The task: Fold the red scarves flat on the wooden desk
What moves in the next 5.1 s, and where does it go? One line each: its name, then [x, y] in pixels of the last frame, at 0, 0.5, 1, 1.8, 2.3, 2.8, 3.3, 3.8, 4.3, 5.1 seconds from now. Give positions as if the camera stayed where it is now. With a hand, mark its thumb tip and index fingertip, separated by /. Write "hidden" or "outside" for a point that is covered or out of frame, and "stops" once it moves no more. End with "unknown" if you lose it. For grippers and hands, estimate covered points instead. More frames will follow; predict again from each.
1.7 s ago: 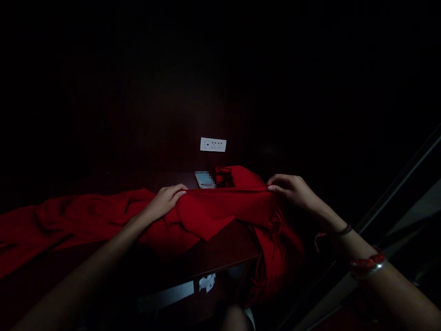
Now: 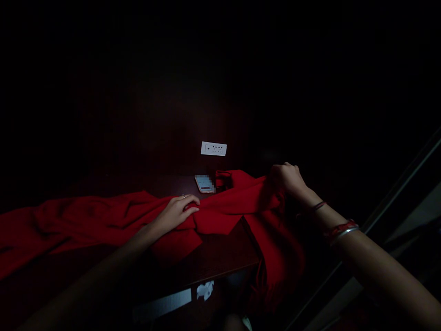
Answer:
long red fringed scarf: [174, 228] [173, 229] [171, 223] [170, 221] [173, 221] [174, 216] [163, 148] [161, 172] [165, 184] [171, 201]
left hand: [198, 208]/[199, 207] [193, 204]/[199, 208] [188, 193]/[192, 186] [197, 207]/[206, 205] [205, 199]/[207, 200] [179, 198]/[183, 195] [144, 119]/[147, 120] [139, 153]/[150, 147] [151, 166]/[145, 168] [158, 207]/[174, 208]
right hand: [276, 174]/[271, 176] [269, 176]/[267, 176] [269, 158]/[268, 158] [298, 132]/[296, 130] [298, 140]/[294, 139] [284, 147]/[280, 146] [261, 138]/[259, 138] [273, 127]/[271, 127] [264, 159]/[262, 159] [279, 190]/[276, 189]

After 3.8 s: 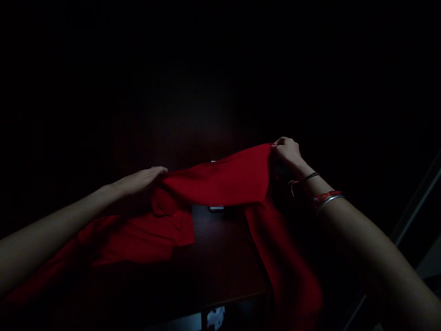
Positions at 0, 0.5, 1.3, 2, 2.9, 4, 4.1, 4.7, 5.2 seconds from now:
long red fringed scarf: [172, 195] [176, 204] [181, 220] [175, 223] [179, 191] [178, 220] [178, 222] [174, 225] [175, 227]
left hand: [155, 178]/[164, 172] [165, 189]/[160, 190] [170, 226]/[183, 227] [186, 226]/[186, 228] [170, 154]/[172, 153] [165, 197]/[167, 195] [164, 200]/[167, 197] [210, 226]/[213, 218] [209, 230]/[216, 222]
right hand: [274, 147]/[272, 147] [270, 176]/[267, 176] [287, 208]/[285, 207] [269, 216]/[262, 204] [272, 197]/[271, 197] [251, 225]/[251, 225] [252, 224]/[251, 223] [255, 208]/[253, 209] [262, 211]/[260, 206]

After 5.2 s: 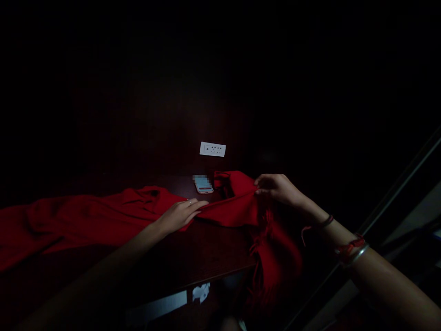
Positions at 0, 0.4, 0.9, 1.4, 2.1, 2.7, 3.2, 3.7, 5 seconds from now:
left hand: [200, 211]/[207, 204] [198, 205]/[202, 204] [203, 210]/[205, 203] [202, 211]/[201, 212] [204, 211]/[201, 213] [204, 212]/[203, 213] [202, 209]/[202, 213] [201, 207]/[200, 211] [196, 209]/[197, 210]
right hand: [257, 192]/[255, 187] [261, 189]/[257, 193] [261, 189]/[258, 194] [259, 194]/[256, 199] [253, 205]/[251, 206] [216, 212]/[216, 214] [229, 211]/[231, 213] [241, 210]/[240, 211] [209, 224]/[209, 205]

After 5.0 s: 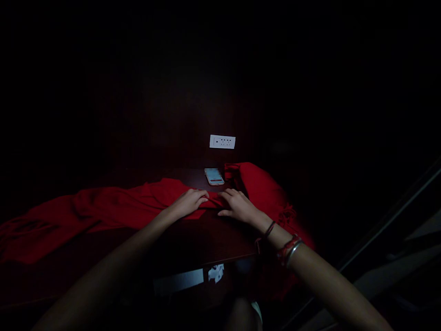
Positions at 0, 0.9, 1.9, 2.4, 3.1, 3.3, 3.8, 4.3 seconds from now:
left hand: [208, 199]/[209, 200] [205, 201]/[205, 203] [204, 201]/[202, 203] [201, 199]/[202, 200] [191, 195]/[191, 196] [187, 195]/[188, 194] [181, 193]/[184, 190] [176, 192]/[179, 189]
right hand: [220, 213]/[219, 195] [215, 205]/[215, 203] [210, 205]/[210, 204] [206, 208]/[208, 198] [199, 206]/[202, 196] [196, 198]/[198, 198] [193, 198]/[194, 190] [194, 193]/[194, 189]

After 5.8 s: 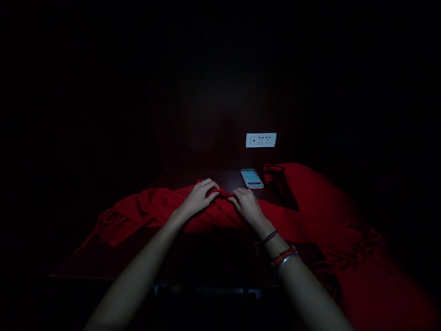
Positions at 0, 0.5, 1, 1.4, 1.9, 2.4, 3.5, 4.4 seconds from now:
long red fringed scarf: [207, 208] [207, 208] [206, 210] [207, 210] [206, 209] [204, 210] [199, 178] [198, 198]
left hand: [219, 191]/[220, 192] [219, 189]/[220, 191] [218, 194]/[218, 195] [217, 197]/[218, 198] [215, 195]/[214, 196] [214, 188]/[214, 190] [172, 151]/[172, 151] [192, 184]/[195, 191]
right hand: [229, 198]/[230, 198] [229, 196]/[228, 192] [228, 196]/[228, 194] [228, 197]/[228, 198] [230, 195]/[230, 196] [232, 198]/[231, 195] [357, 165]/[349, 169] [394, 129]/[395, 131]

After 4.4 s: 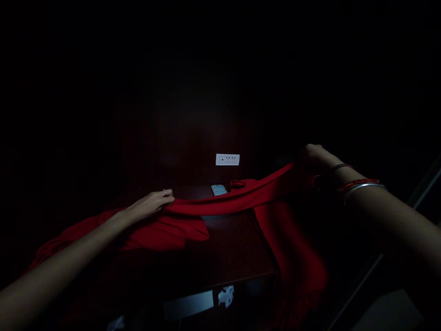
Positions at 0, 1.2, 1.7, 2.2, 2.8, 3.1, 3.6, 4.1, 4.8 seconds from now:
long red fringed scarf: [172, 213] [149, 182] [159, 163] [173, 216] [177, 221] [177, 226] [178, 234] [179, 234] [175, 236]
left hand: [166, 201]/[169, 207] [127, 163]/[127, 164] [150, 152]/[151, 151] [164, 213]/[165, 215] [162, 226]/[168, 220] [158, 240]/[163, 235] [205, 218]/[205, 210] [195, 227]/[189, 214] [206, 234]/[202, 222]
right hand: [300, 159]/[301, 160] [270, 167]/[270, 168] [278, 150]/[276, 148] [293, 202]/[289, 202] [317, 214]/[312, 216] [315, 236]/[310, 239] [283, 210]/[276, 206] [278, 204]/[278, 205] [252, 230]/[251, 215]

